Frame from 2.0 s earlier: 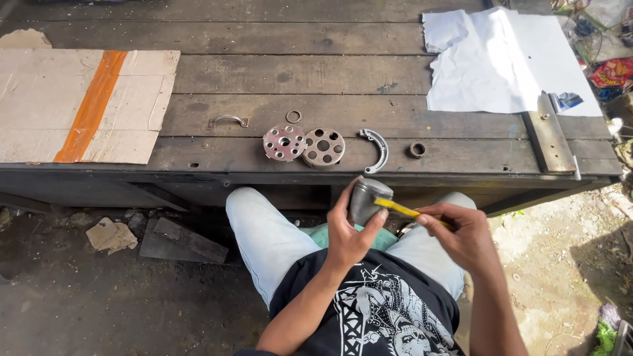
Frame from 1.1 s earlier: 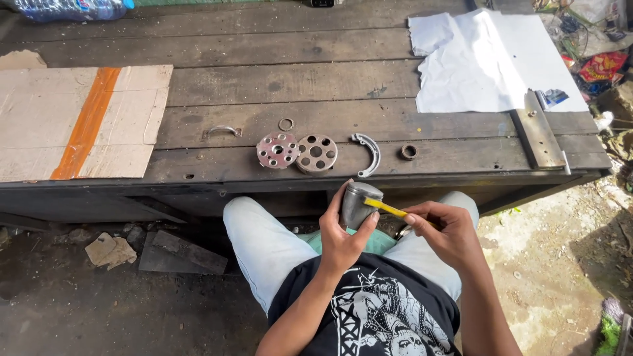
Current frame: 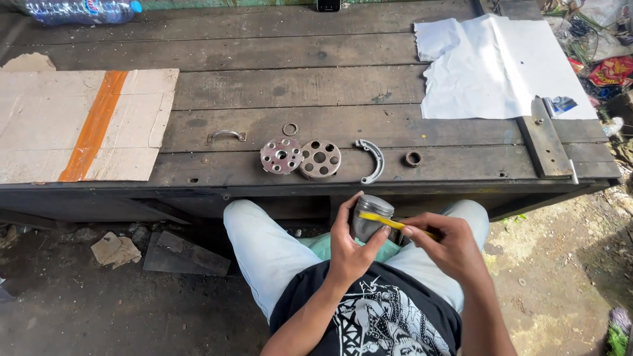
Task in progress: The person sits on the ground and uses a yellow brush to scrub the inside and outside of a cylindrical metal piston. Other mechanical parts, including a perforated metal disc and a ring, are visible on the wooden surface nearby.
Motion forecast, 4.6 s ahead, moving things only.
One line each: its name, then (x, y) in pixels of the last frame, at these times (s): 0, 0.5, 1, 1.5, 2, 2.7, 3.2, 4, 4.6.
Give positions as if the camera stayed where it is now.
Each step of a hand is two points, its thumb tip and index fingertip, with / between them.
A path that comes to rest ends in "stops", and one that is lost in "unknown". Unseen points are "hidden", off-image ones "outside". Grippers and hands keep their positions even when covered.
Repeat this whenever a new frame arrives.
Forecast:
metal piston: (371, 218) (360, 213) (361, 212) (359, 210) stops
yellow brush: (394, 224) (395, 220) (403, 219) (399, 221) (401, 220) (408, 221) (396, 222) (386, 220) (391, 224)
left hand: (389, 229)/(363, 194) (379, 221)/(351, 189) (379, 220)/(352, 188) (377, 218)/(351, 187) (378, 218)/(349, 187) (374, 219)/(345, 188) stops
right hand: (405, 232)/(401, 225) (404, 227)/(400, 222) (412, 225)/(408, 221) (407, 228)/(402, 226) (411, 225)/(405, 228) (417, 228)/(415, 230) (407, 228)/(403, 228) (397, 227)/(393, 221) (405, 231)/(400, 228)

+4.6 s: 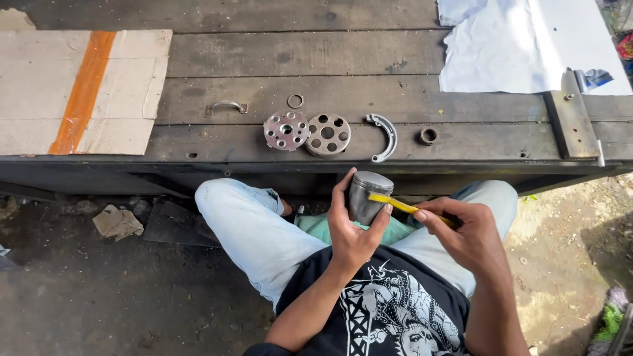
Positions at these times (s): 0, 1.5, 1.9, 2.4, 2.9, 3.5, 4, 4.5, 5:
yellow brush: (405, 208) (407, 209) (412, 211) (420, 209) (419, 208) (409, 209) (433, 197) (408, 214) (411, 208)
left hand: (390, 207)/(356, 170) (385, 206)/(350, 167) (392, 210)/(363, 172) (396, 211)/(368, 173) (392, 209)/(366, 172) (393, 211)/(367, 174) (370, 197)/(358, 169) (349, 181)/(377, 180) (342, 180)/(378, 174)
right hand: (420, 216)/(415, 211) (415, 214)/(411, 210) (420, 215)/(417, 209) (429, 214)/(425, 208) (428, 212)/(424, 206) (420, 213)/(415, 210) (446, 203)/(441, 202) (415, 217)/(411, 213) (420, 214)/(416, 209)

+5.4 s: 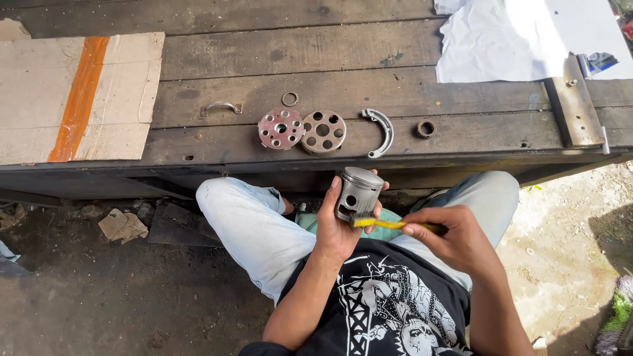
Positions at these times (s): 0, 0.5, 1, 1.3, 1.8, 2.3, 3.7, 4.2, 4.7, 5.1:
yellow brush: (394, 224) (395, 223) (394, 222) (403, 207) (406, 205) (405, 209) (404, 207) (403, 212) (399, 217) (404, 204)
left hand: (336, 179)/(375, 171) (336, 178)/(374, 170) (336, 178)/(374, 170) (341, 182)/(371, 178) (350, 182)/(376, 175) (345, 184)/(372, 173) (344, 181)/(375, 183) stops
right hand: (403, 228)/(399, 223) (405, 226)/(398, 223) (404, 227)/(397, 221) (411, 214)/(404, 209) (415, 217)/(412, 207) (414, 217)/(412, 212) (414, 216)/(410, 208) (413, 223)/(407, 215) (409, 228)/(403, 221) (418, 213)/(414, 207)

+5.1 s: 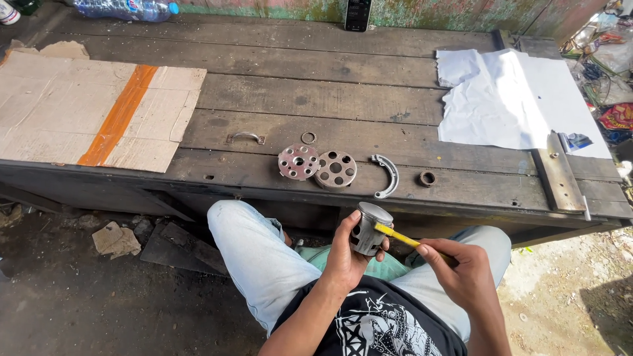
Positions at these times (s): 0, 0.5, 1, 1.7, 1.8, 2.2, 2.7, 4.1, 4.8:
yellow brush: (409, 241) (408, 244) (398, 257) (398, 255) (407, 241) (395, 254) (402, 244) (403, 245) (404, 255)
right hand: (422, 250)/(418, 246) (416, 255)/(411, 249) (408, 266)/(403, 261) (407, 264)/(404, 259) (416, 251)/(414, 245) (405, 262)/(401, 257) (411, 252)/(406, 254) (412, 255)/(407, 252) (417, 261)/(410, 257)

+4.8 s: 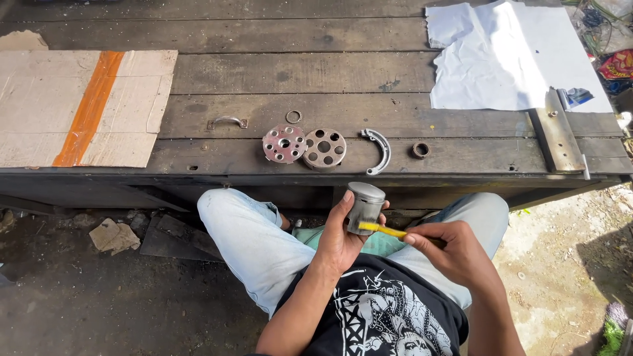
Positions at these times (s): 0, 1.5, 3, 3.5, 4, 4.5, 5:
yellow brush: (397, 233) (394, 238) (400, 229) (395, 241) (398, 230) (404, 218) (399, 234)
left hand: (350, 193)/(373, 197) (339, 188)/(376, 199) (341, 189)/(382, 201) (346, 194)/(383, 208) (344, 193)/(384, 203) stops
right hand: (410, 238)/(402, 235) (402, 245)/(399, 252) (409, 238)/(404, 242) (408, 244)/(400, 247) (411, 237)/(404, 239) (418, 225)/(409, 229) (410, 242)/(403, 246)

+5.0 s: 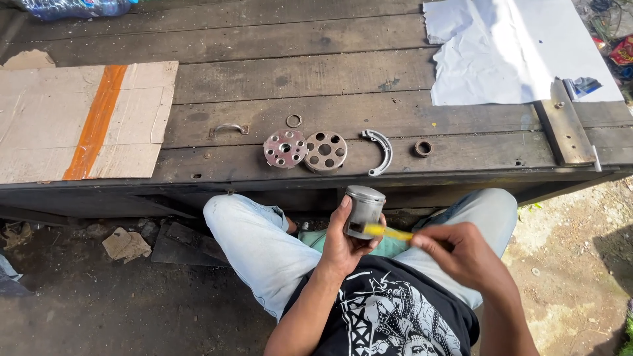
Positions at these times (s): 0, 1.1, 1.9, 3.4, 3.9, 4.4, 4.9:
yellow brush: (402, 235) (404, 236) (409, 220) (399, 220) (402, 221) (403, 219) (398, 234)
left hand: (347, 197)/(383, 204) (343, 197)/(374, 212) (349, 200)/(370, 214) (346, 195)/(356, 203) (351, 197)/(362, 203) stops
right hand: (413, 243)/(407, 248) (415, 241)/(413, 250) (420, 232)/(415, 228) (408, 233)/(403, 228) (412, 229)/(406, 232) (413, 230)/(406, 229) (406, 243)/(400, 245)

